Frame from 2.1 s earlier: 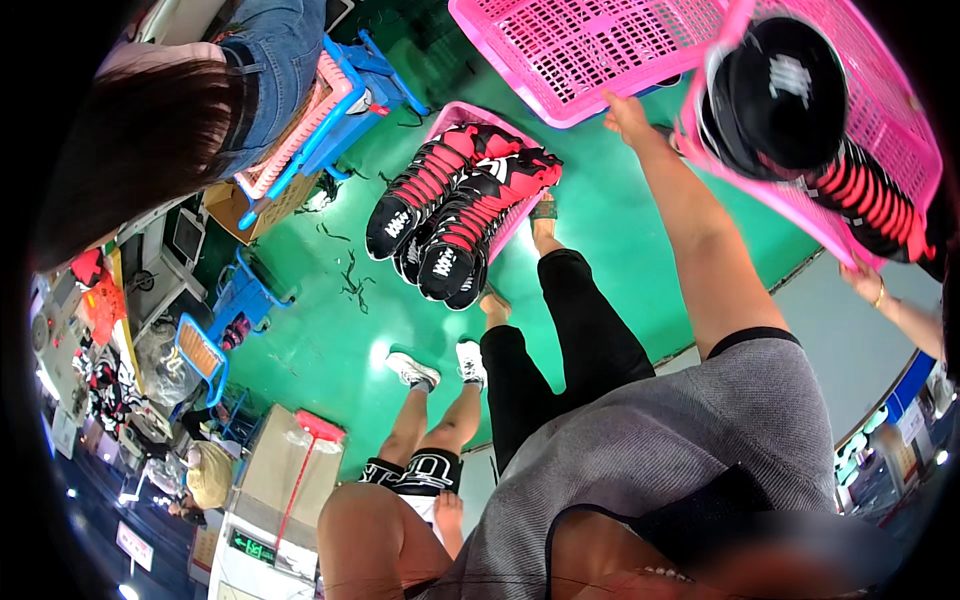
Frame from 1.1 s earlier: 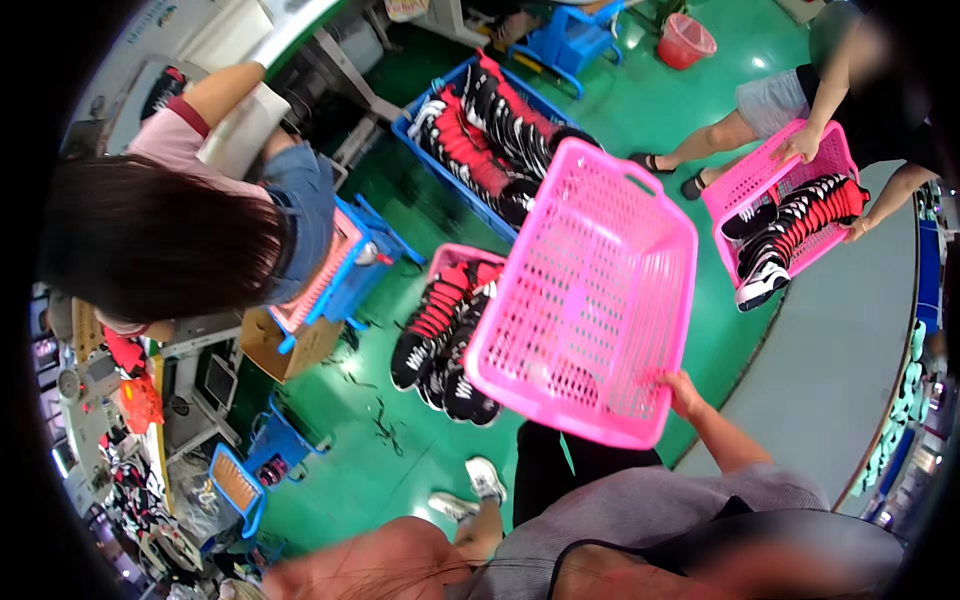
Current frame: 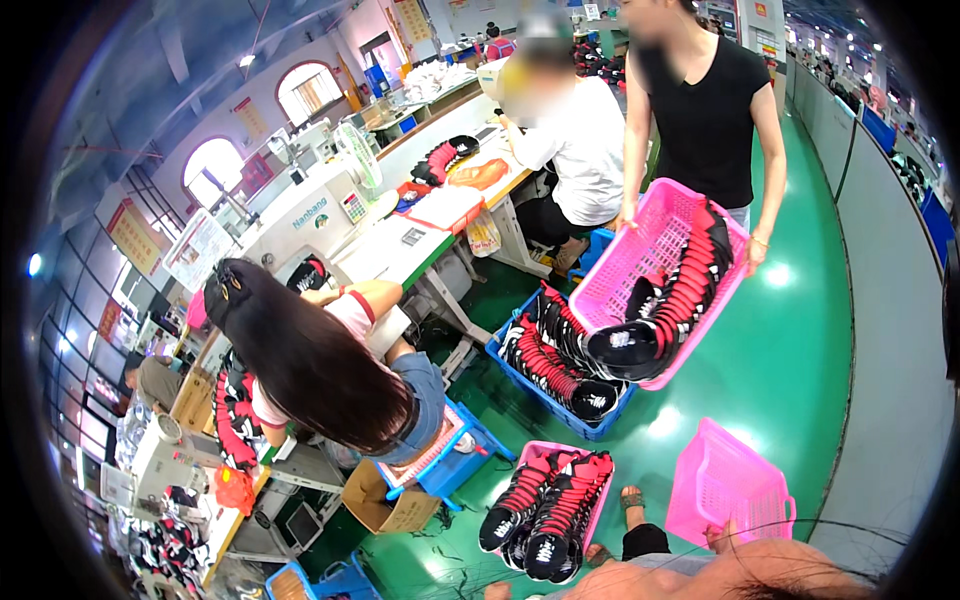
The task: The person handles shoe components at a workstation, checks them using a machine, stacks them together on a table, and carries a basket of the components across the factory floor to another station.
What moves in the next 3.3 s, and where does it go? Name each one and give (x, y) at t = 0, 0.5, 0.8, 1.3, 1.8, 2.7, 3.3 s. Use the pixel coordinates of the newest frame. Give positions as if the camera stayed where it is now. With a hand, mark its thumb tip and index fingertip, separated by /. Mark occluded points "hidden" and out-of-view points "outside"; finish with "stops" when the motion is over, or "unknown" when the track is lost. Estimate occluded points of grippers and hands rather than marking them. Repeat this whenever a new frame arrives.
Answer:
empty pink plastic basket: (727, 492) (717, 463) (717, 450) (695, 433) (691, 451) stops
single black and red shoe upper: hidden hidden hidden hidden (535, 431) (535, 431) (527, 391)
left hand: (514, 577)/(512, 579) (565, 583)/(561, 580) (546, 599)/outside (508, 578)/(512, 583) (515, 595)/outside outside outside
right hand: (726, 519)/(711, 522) (736, 492)/(726, 497) (731, 473)/(723, 479) (695, 461)/(690, 465) (559, 412)/(548, 405) (520, 434)/(506, 420) (552, 379)/(550, 383)

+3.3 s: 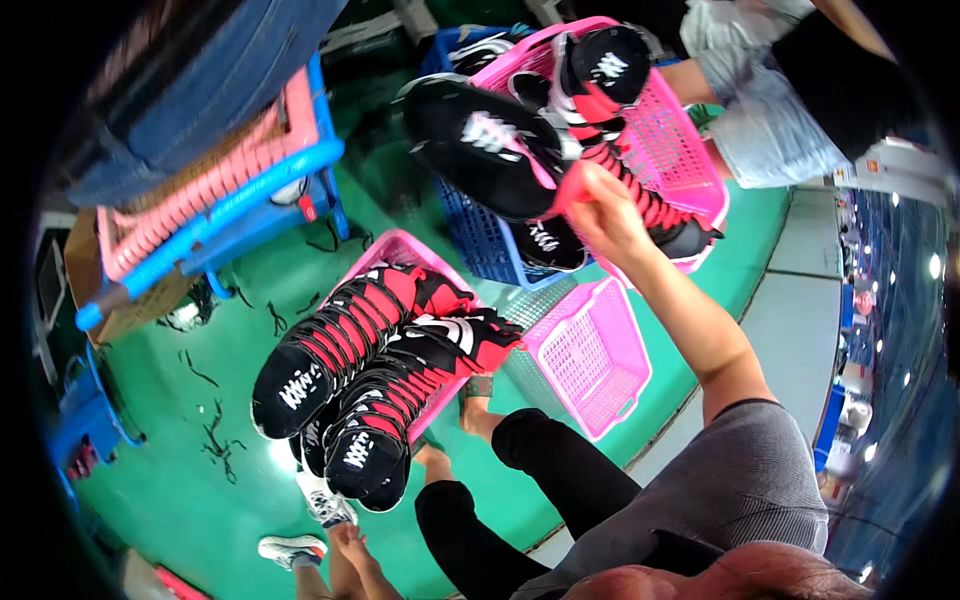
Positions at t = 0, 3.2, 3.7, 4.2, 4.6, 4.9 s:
pink basket piled with black and red shoe uppers: (386, 364) (404, 454) (421, 429) (525, 297) (555, 144) (540, 122)
right hand: (586, 170)/(569, 172) (503, 313)/(484, 320) (514, 262)/(500, 277) (596, 172)/(561, 190) (620, 109)/(592, 128) (606, 100)/(586, 123)

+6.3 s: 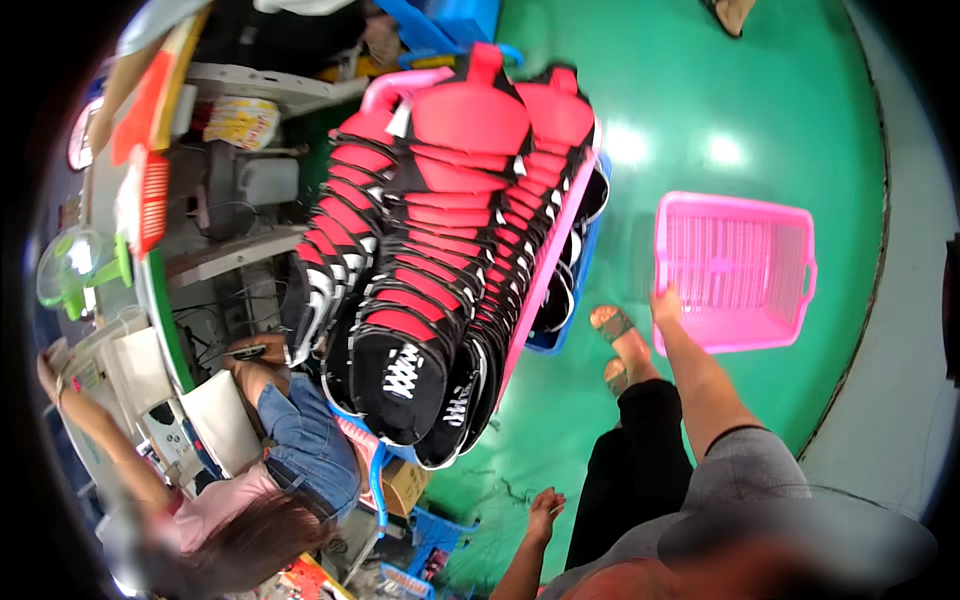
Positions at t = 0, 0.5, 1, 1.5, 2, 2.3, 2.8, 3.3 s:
empty pink plastic basket: (732, 273) (797, 346) (869, 257) hidden hidden hidden hidden hidden
left hand: (552, 492)/(554, 489) (567, 469)/(568, 461) (554, 398)/(553, 397) (651, 71)/(658, 84) unknown
right hand: (652, 290)/(670, 278) (839, 345)/(849, 342) (881, 275)/(885, 272) unknown

